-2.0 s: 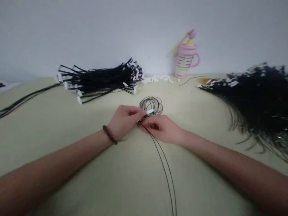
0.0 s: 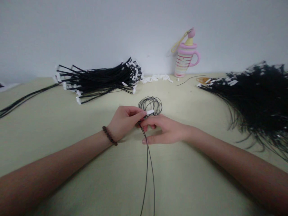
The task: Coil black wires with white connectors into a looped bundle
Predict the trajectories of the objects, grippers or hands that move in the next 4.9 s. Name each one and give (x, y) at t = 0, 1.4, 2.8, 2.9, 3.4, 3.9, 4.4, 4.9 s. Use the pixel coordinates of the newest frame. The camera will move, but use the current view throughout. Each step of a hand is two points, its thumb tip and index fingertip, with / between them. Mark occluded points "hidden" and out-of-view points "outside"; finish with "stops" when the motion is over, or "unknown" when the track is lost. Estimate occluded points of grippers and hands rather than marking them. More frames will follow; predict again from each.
black wire harness with white connectors: (149, 109) (147, 106) (146, 103) (146, 103) (148, 105) (146, 104) (146, 102) (140, 88)
left hand: (149, 113)/(149, 120) (142, 107)/(142, 110) (139, 103)/(138, 106) (139, 104)/(138, 106) (140, 105)/(139, 108) (137, 102)/(137, 104) (136, 100)/(136, 102) (118, 84)/(119, 87)
right hand: (144, 146)/(144, 133) (192, 87)/(186, 84) (195, 88)/(194, 88) (190, 89)/(190, 91) (183, 86)/(180, 91) (164, 104)/(160, 109) (181, 89)/(181, 93) (160, 107)/(158, 109)

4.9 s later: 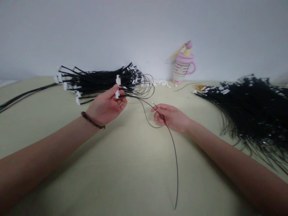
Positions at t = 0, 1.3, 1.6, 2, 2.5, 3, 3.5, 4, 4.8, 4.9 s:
black wire harness with white connectors: (139, 90) (144, 107) (151, 110) (152, 110) (151, 110) (149, 111) (150, 111) (146, 105) (154, 124) (152, 120)
left hand: (119, 86)/(119, 88) (136, 102)/(138, 106) (142, 108)/(143, 112) (143, 109)/(144, 113) (143, 110)/(144, 113) (143, 111)/(144, 113) (146, 116)/(147, 119) (136, 101)/(138, 103) (144, 132)/(145, 131) (146, 130)/(147, 131)
right hand: (157, 109)/(155, 111) (155, 115)/(149, 113) (152, 117)/(151, 118) (149, 120)/(151, 124) (150, 120)/(149, 124) (150, 121)/(148, 125) (149, 122)/(147, 125) (155, 112)/(153, 113) (169, 103)/(167, 101) (174, 99)/(173, 98)

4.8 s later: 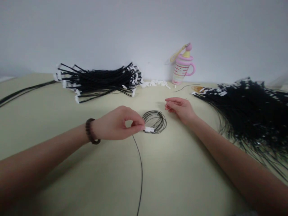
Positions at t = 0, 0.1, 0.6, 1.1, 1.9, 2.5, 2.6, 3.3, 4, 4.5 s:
black wire harness with white connectors: (152, 122) (150, 119) (143, 108) (139, 107) (146, 111) (146, 111) (146, 111) (149, 110) (146, 110) (146, 111)
left hand: (142, 131)/(143, 130) (144, 129)/(145, 129) (136, 109)/(135, 114) (135, 109)/(134, 114) (141, 109)/(140, 114) (141, 109)/(141, 113) (141, 109)/(141, 113) (138, 106)/(139, 110) (139, 106)/(140, 110) (140, 108)/(142, 112)
right hand: (167, 103)/(166, 101) (172, 100)/(171, 98) (138, 172)/(132, 167) outside (146, 120)/(147, 123) (148, 118)/(149, 122) (148, 118)/(149, 122) (181, 95)/(180, 95) (149, 118)/(148, 119) (149, 117)/(148, 118)

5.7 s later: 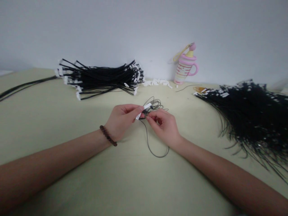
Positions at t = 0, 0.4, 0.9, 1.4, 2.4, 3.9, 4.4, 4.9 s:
black wire harness with white connectors: (151, 110) (148, 104) (151, 111) (145, 105) (102, 88) hidden hidden hidden
left hand: (144, 107)/(145, 110) (138, 99)/(138, 103) (145, 129)/(142, 130) (136, 117)/(140, 110) unknown
right hand: (150, 118)/(147, 119) (155, 114)/(153, 114) (172, 101)/(172, 99) (150, 122)/(149, 119) (143, 109)/(141, 103) unknown

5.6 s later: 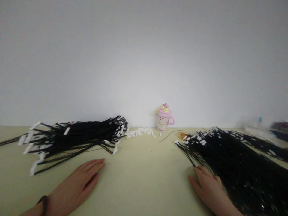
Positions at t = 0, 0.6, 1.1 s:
black wire harness with loose ends: (197, 165) (188, 176) (185, 188)
right hand: (192, 176)/(192, 172) (182, 201)/(172, 198) (182, 207)/(178, 206)

